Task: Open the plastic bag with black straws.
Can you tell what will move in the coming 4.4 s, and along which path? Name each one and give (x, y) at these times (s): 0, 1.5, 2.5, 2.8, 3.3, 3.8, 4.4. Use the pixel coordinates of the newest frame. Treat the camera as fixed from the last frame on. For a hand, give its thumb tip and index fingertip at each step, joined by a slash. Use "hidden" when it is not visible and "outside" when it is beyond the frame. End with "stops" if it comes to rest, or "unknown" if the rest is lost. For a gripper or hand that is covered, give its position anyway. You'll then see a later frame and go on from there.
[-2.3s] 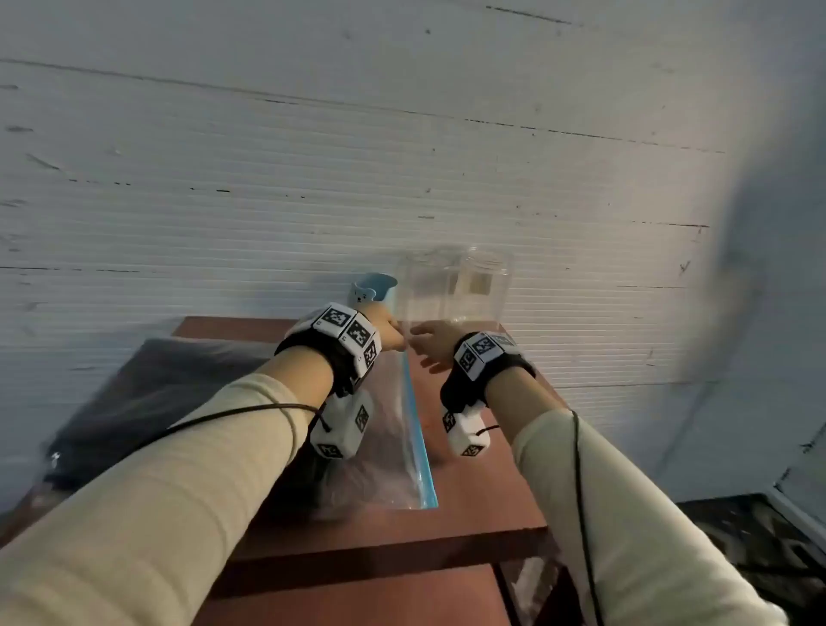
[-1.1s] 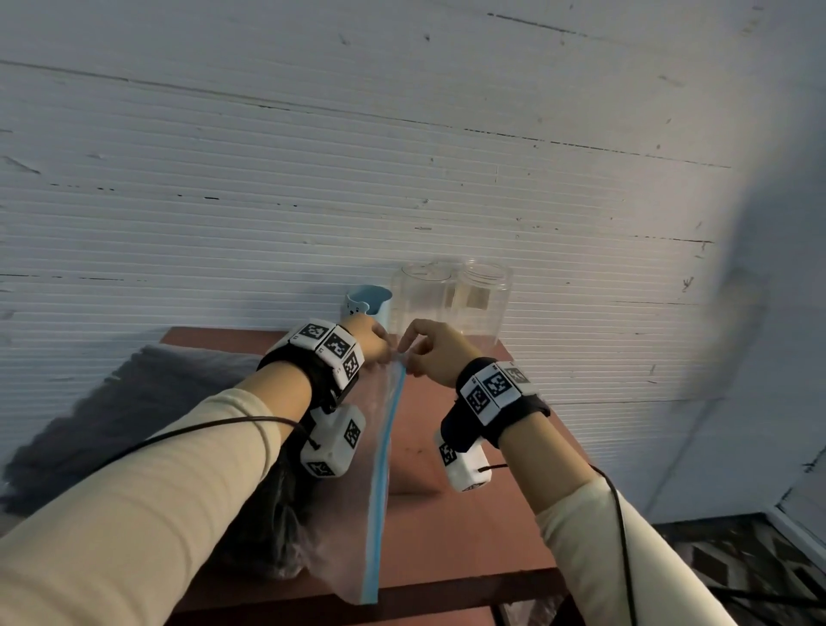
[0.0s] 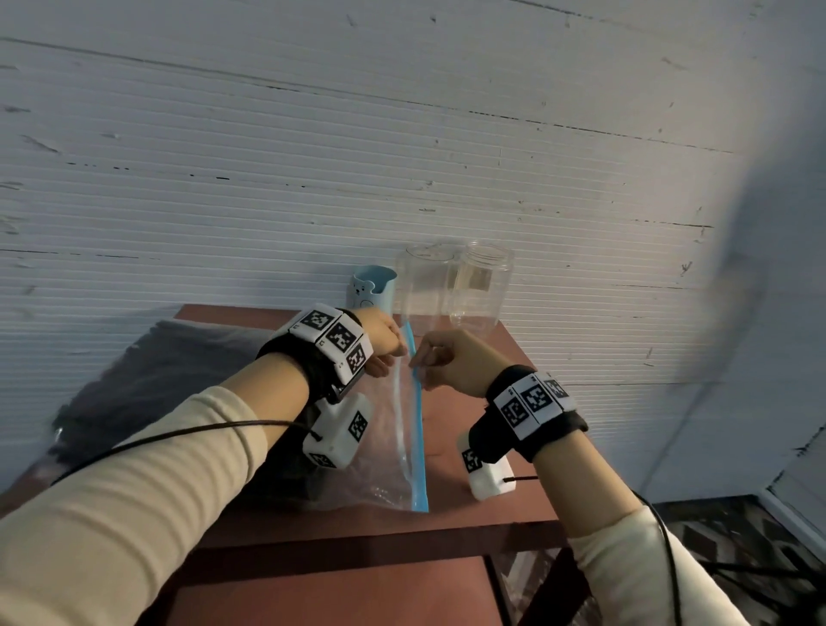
clear zip bag of black straws: (232, 407) (231, 396) (251, 357) (296, 298) (281, 337) (279, 340) (289, 351)
left hand: (401, 352)/(402, 352) (394, 343)/(396, 338) (324, 198)/(334, 168) (256, 156)/(254, 117) (240, 225)/(226, 230) (212, 254)/(212, 255) (210, 275)/(228, 274)
right hand: (425, 378)/(415, 371) (419, 396)/(407, 394) (346, 267)/(340, 255) (390, 240)/(354, 178) (288, 258)/(314, 259) (318, 247)/(314, 236) (364, 276)/(348, 271)

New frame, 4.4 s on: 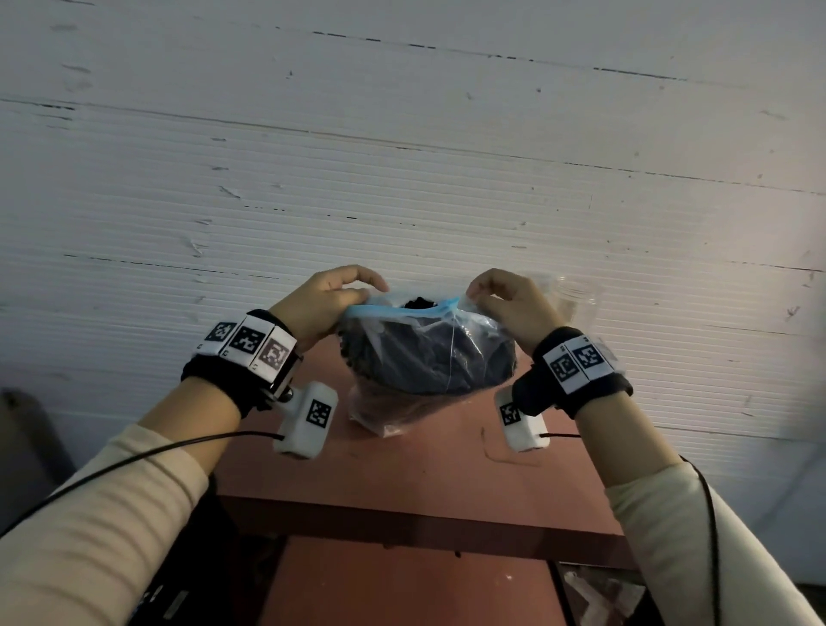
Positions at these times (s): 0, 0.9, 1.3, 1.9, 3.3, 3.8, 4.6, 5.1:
clear zip bag of black straws: (419, 358) (397, 346) (393, 343) (397, 330) (401, 335) (413, 336) (421, 346) (411, 348)
left hand: (368, 294)/(385, 294) (337, 300)/(346, 294) (343, 299)/(354, 295) (362, 297)/(369, 268) (393, 356)/(340, 310) (393, 356)/(374, 327) (365, 328)/(359, 327) (344, 341)/(358, 322)
right hand: (479, 301)/(469, 296) (442, 360)/(438, 271) (433, 344)/(447, 298) (434, 310)/(446, 304) (444, 267)/(451, 274) (458, 270)/(462, 277) (496, 297)/(496, 313) (468, 327)/(461, 305)

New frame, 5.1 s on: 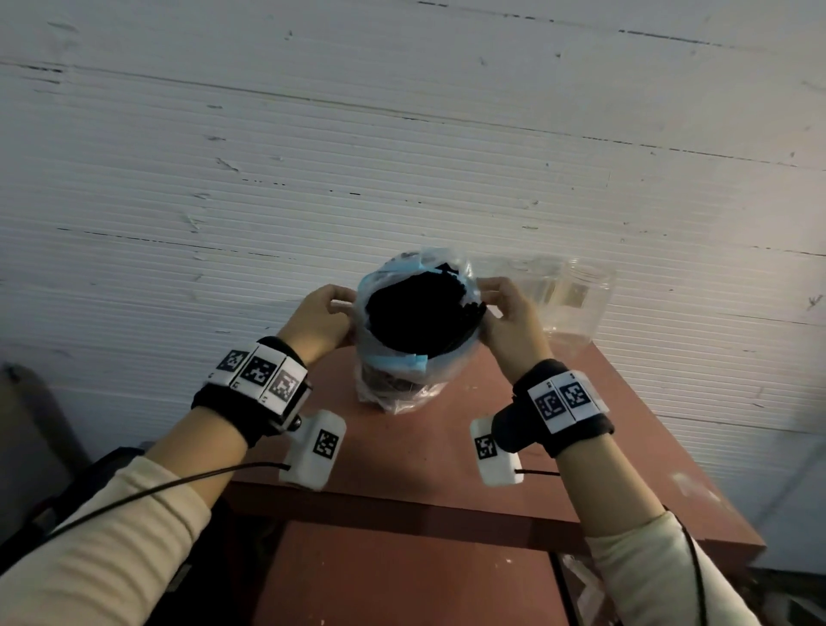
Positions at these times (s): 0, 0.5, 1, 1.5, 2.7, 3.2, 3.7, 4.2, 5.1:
clear zip bag of black straws: (416, 332) (411, 333) (411, 344) (413, 352) (407, 362) (408, 363) (416, 343) (419, 349) (411, 357)
left hand: (345, 323)/(360, 303) (352, 299)/(358, 286) (379, 276)/(373, 283) (384, 266)/(379, 277) (380, 295)/(387, 285) (388, 301)/(358, 315) (354, 302)/(354, 276) (359, 296)/(388, 288) (366, 286)/(401, 288)
right hand: (476, 310)/(469, 287) (465, 303)/(456, 272) (432, 295)/(457, 283) (444, 277)/(447, 290) (430, 284)/(431, 294) (442, 312)/(464, 329) (479, 286)/(481, 304) (472, 297)/(476, 296) (447, 301)/(441, 297)

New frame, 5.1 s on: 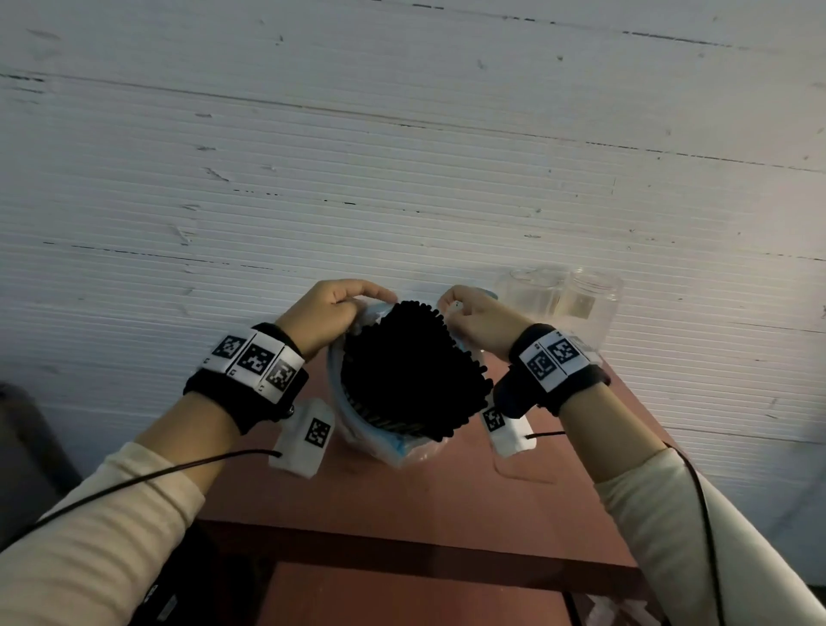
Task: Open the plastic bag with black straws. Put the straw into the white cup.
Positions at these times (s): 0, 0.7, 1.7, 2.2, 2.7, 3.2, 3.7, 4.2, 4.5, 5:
clear zip bag of black straws: (409, 379) (410, 383) (407, 347) (409, 352) (413, 365) (423, 373) (386, 324) (375, 345) stops
left hand: (361, 304)/(398, 305) (348, 321)/(369, 318) (353, 343)/(352, 298) (376, 346)/(363, 295) (388, 352)/(383, 297) (388, 348)/(391, 311) (393, 287)/(403, 252) (397, 325)/(403, 301) (399, 328)/(405, 304) (399, 331)/(404, 305)
right hand: (448, 317)/(441, 314) (459, 341)/(462, 336) (463, 347)/(453, 294) (445, 349)/(458, 304) (408, 295)/(418, 255) (428, 318)/(402, 286) (425, 327)/(449, 270) (475, 303)/(502, 292) (460, 307)/(496, 309) (460, 305)/(492, 302)

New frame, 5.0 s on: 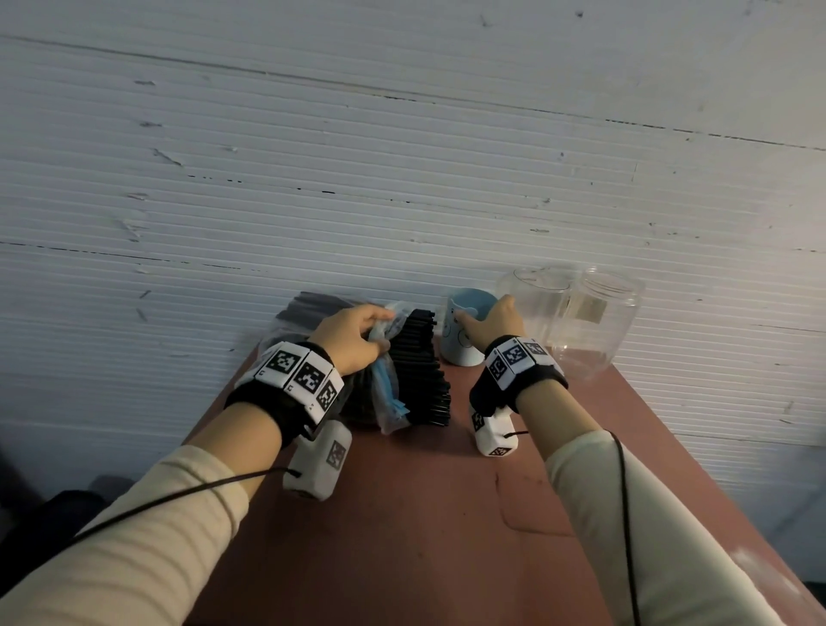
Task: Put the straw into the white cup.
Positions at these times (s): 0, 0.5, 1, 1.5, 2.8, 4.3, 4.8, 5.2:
clear zip bag of black straws: (357, 364) (355, 370) (359, 389) (359, 388) (359, 389) (344, 386) stops
white and blue cup: (466, 327) (529, 378) (548, 410) (572, 411) stops
bunch of black straws: hidden hidden hidden hidden (456, 399) outside (664, 467) (637, 465)
left hand: (387, 346)/(392, 314) (369, 358)/(386, 323) (368, 358)/(392, 328) (381, 352)/(388, 318) (380, 358)/(393, 322) (720, 354)/(659, 372) (613, 435)/(610, 436) (612, 467)/(596, 459)
right hand: (457, 311)/(494, 307) (522, 355)/(551, 336) (535, 372)/(580, 338) (415, 386)/(413, 373) (441, 395)/(441, 367) (761, 253)/(803, 172) (610, 346)/(606, 302) (580, 372)/(575, 315)

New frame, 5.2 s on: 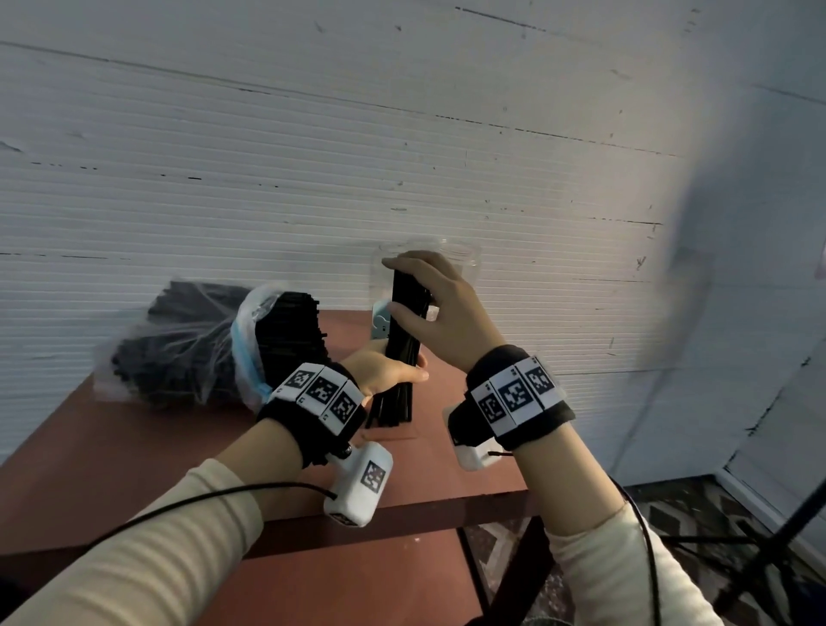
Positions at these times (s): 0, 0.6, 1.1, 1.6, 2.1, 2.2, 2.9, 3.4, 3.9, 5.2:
clear zip bag of black straws: (216, 346) (216, 346) (216, 346) (216, 346) (216, 346) (216, 346) (240, 345) (235, 344) stops
white and blue cup: (385, 329) (385, 329) (399, 340) (410, 347) (410, 350) (408, 347) (411, 341) stops
bunch of black straws: (403, 346) (415, 338) (465, 230) (423, 286) (406, 294) (399, 298) stops
bunch of black straws: hidden hidden hidden hidden hidden hidden hidden hidden (289, 334) (313, 328)
left hand: (435, 377)/(426, 375) (441, 379)/(425, 389) (431, 328)/(374, 277) (428, 349)/(398, 312) (444, 341)/(411, 315) (434, 349)/(410, 328) (266, 320)/(264, 294) (261, 328)/(266, 294) (251, 328)/(257, 290) (260, 325)/(264, 288)
right hand: (392, 301)/(386, 260) (380, 351)/(384, 305) (448, 222)/(459, 233) (400, 294)/(420, 298) (404, 279)/(422, 274) (410, 277)/(437, 264) (298, 307)/(293, 295) (292, 326)/(298, 304) (299, 345)/(293, 324) (324, 325)/(315, 313)

